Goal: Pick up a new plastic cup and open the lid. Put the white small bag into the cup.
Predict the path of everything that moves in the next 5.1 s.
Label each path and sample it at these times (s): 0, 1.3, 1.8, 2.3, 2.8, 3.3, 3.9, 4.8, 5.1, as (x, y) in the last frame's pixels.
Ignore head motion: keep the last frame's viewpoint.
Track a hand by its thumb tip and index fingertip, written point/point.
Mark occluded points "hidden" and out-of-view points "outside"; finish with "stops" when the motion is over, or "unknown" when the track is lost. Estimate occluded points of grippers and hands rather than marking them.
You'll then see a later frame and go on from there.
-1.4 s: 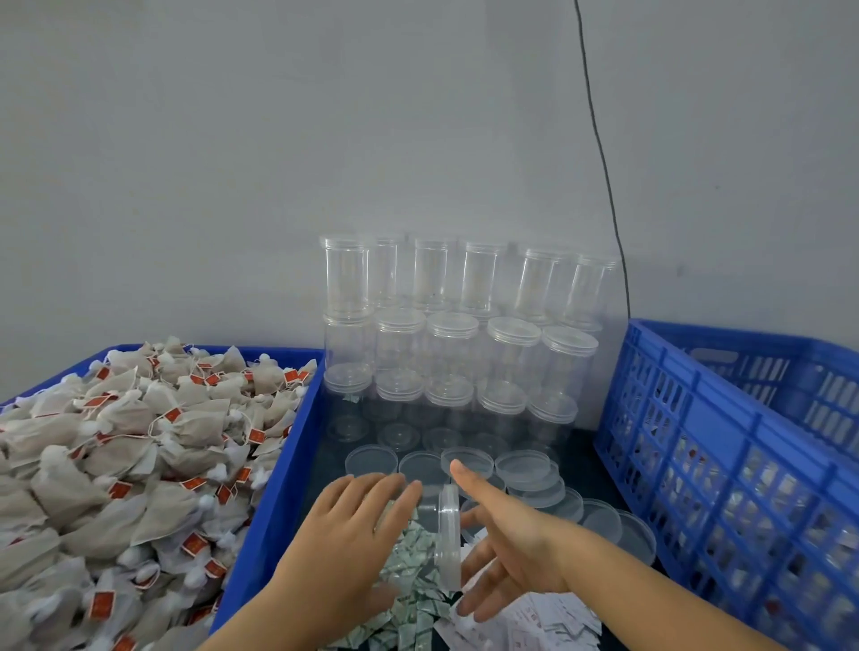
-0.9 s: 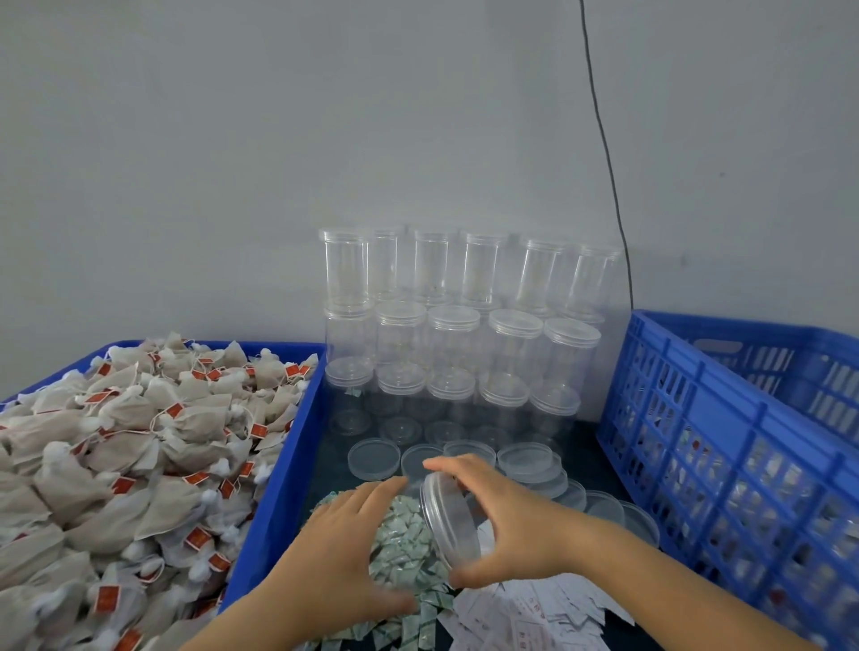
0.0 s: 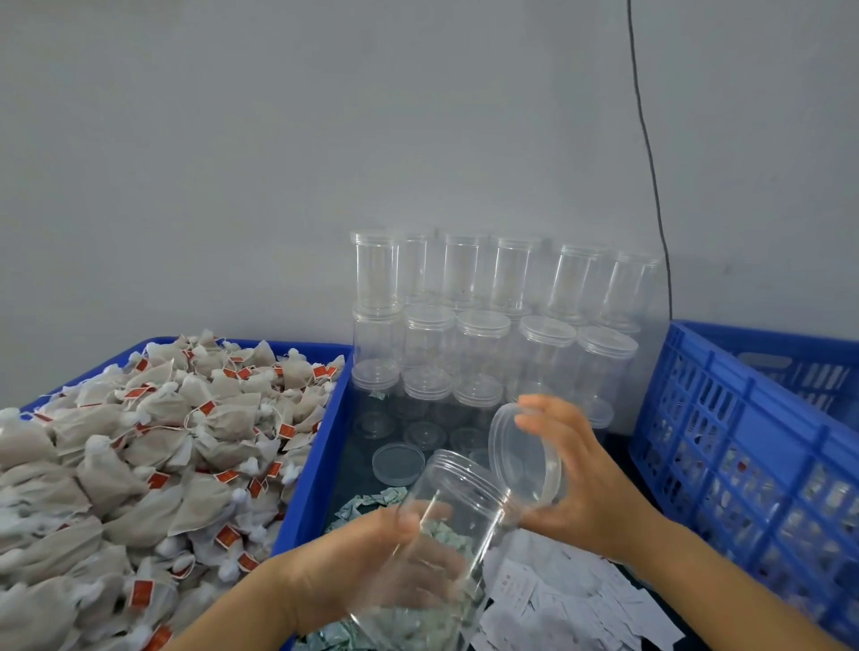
clear plastic cup: (432, 557) hidden (439, 538) (381, 589) (364, 596) (359, 605) (359, 614) (357, 631) (358, 629)
clear plastic lid: (525, 454) hidden (557, 556) stops
white small bag with red tag: hidden hidden hidden hidden hidden (244, 438) (351, 552) (362, 615) (365, 633)

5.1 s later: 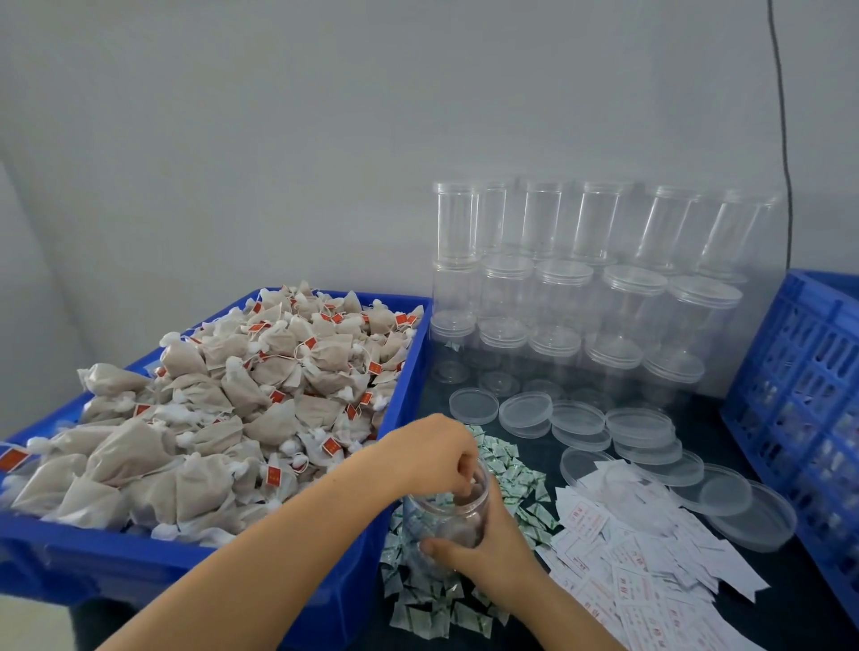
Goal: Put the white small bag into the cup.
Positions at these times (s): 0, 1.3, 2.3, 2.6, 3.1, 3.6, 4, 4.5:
white small bag with red tag: hidden hidden (358, 419) (349, 390) (421, 423) (459, 494) (459, 514) (455, 523)
left hand: (466, 477)/(464, 476) (361, 437)/(362, 429) (374, 413)/(350, 410) (372, 378)/(351, 359) (447, 407)/(441, 397) (476, 477)/(476, 462) (470, 475)/(472, 464) (364, 422)/(368, 413)

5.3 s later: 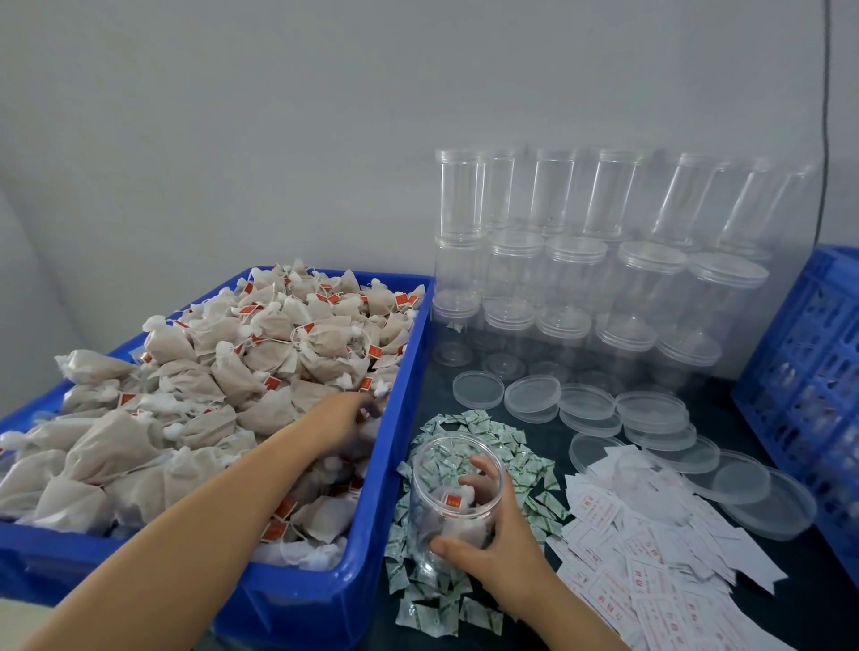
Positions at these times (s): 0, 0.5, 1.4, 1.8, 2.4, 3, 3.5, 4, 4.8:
white small bag with red tag: (366, 427) (366, 378) (464, 491) (452, 494) (450, 491) (450, 491) (449, 491) hidden hidden
white small bag with red tag: hidden hidden hidden hidden hidden (327, 381) (410, 393) (459, 480) (466, 500)
left hand: (371, 439)/(378, 412) (380, 360)/(375, 357) (450, 451)/(461, 454) (432, 380)/(434, 388) (312, 415)/(322, 396) (312, 378)/(314, 357) (406, 352)/(412, 346) (466, 435)/(482, 438) (457, 464)/(456, 471)

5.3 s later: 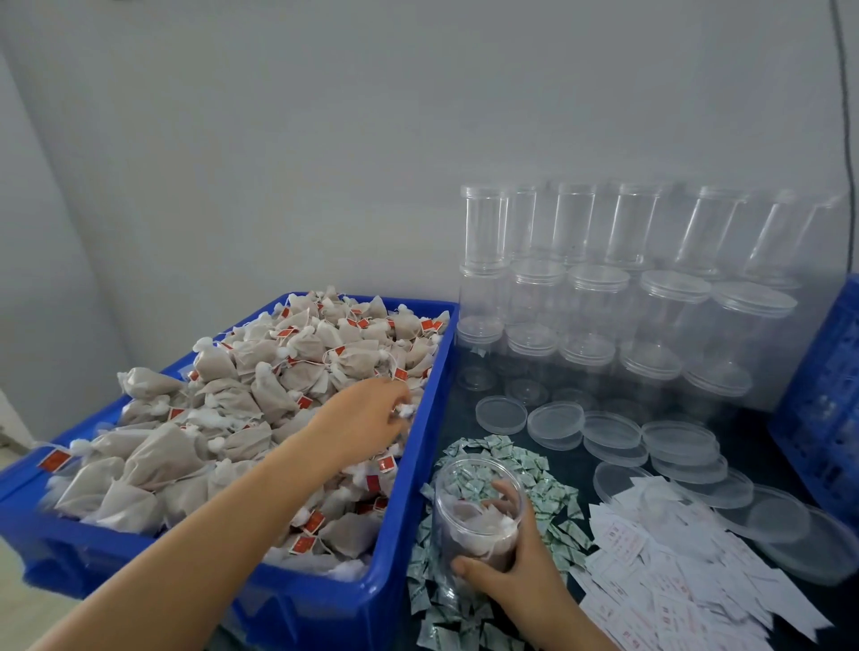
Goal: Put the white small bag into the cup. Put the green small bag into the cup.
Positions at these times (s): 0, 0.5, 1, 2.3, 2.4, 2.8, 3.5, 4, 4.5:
clear plastic cup: (476, 526) (477, 524) (476, 526) (480, 529) (480, 526) (515, 519) (652, 593) (666, 595) (670, 600)
white small bag with red tag: hidden hidden (350, 462) (490, 516) (489, 516) (525, 509) (655, 589) (670, 591) (674, 594)
small green packet: hidden hidden hidden hidden hidden hidden hidden (537, 486) (689, 570)
left hand: (408, 412)/(412, 397) (364, 462)/(364, 438) (340, 445)/(344, 445) (481, 483)/(496, 487) (477, 485)/(490, 494) (520, 458)/(545, 472) (547, 552)/(527, 525) (556, 484)/(553, 479) (673, 545)/(674, 550)
right hand: (451, 576)/(486, 477) (450, 581)/(483, 480) (450, 580)/(482, 481) (449, 567)/(477, 481) (451, 567)/(477, 481) (482, 564)/(513, 466) outside/(659, 538) outside/(671, 535) outside/(668, 543)

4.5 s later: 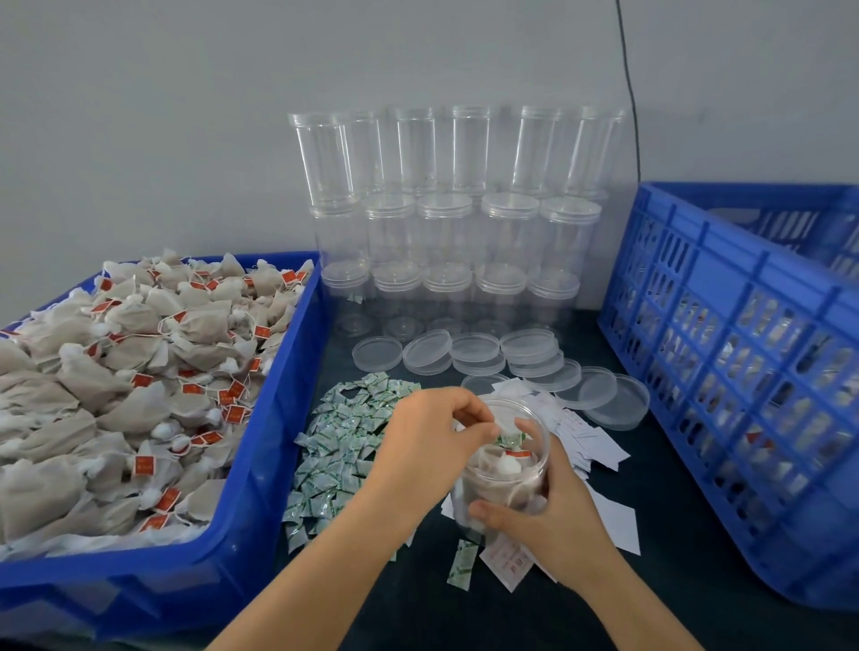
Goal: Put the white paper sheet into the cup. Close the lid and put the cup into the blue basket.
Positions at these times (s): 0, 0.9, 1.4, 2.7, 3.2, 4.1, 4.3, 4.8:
clear plastic cup: (502, 470) (641, 490) (640, 489) (579, 485) (569, 475) (721, 306) outside outside
white small bag with red tag: (505, 464) (644, 484) (643, 484) (586, 488) (571, 477) (733, 280) outside outside
small green packet: (509, 440) (622, 458) (621, 457) hidden hidden hidden hidden hidden
white paper slip with red print: hidden hidden (502, 454) (583, 441) (569, 432) hidden hidden hidden
left hand: (497, 424)/(497, 427) (535, 461)/(506, 441) (506, 438)/(500, 434) (582, 433)/(555, 416) (594, 557)/(556, 420) (727, 422)/(613, 271) (709, 380)/(651, 288) (688, 370)/(662, 309)
right hand: (466, 528)/(501, 426) (605, 540)/(649, 449) (609, 535)/(651, 451) (535, 535)/(581, 445) (530, 535)/(572, 426) (712, 288)/(652, 222) outside outside

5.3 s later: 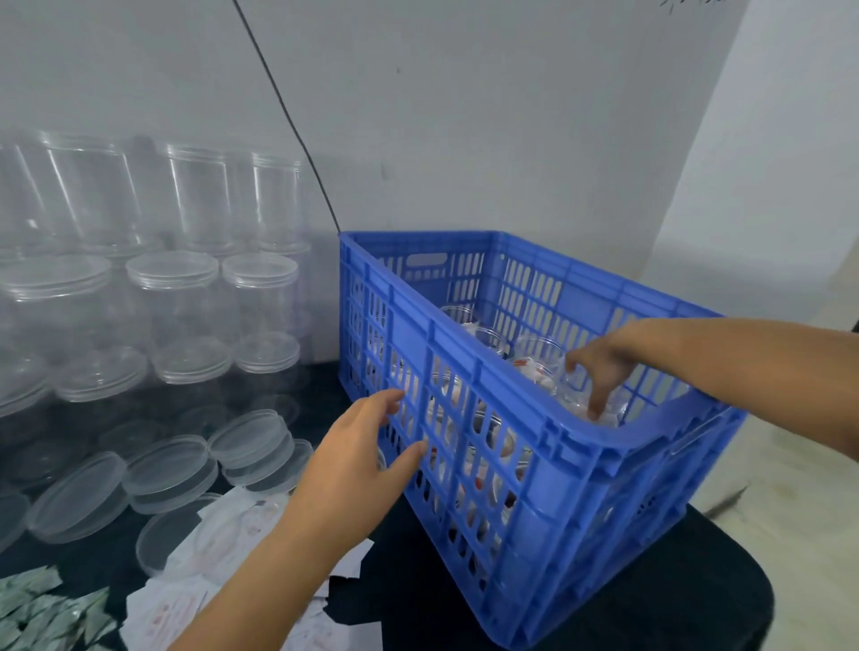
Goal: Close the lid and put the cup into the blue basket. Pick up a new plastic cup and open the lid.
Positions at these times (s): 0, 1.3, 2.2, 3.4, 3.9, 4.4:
left hand: (427, 438)/(404, 378) outside outside outside unknown
right hand: (585, 414)/(570, 361) outside outside outside unknown

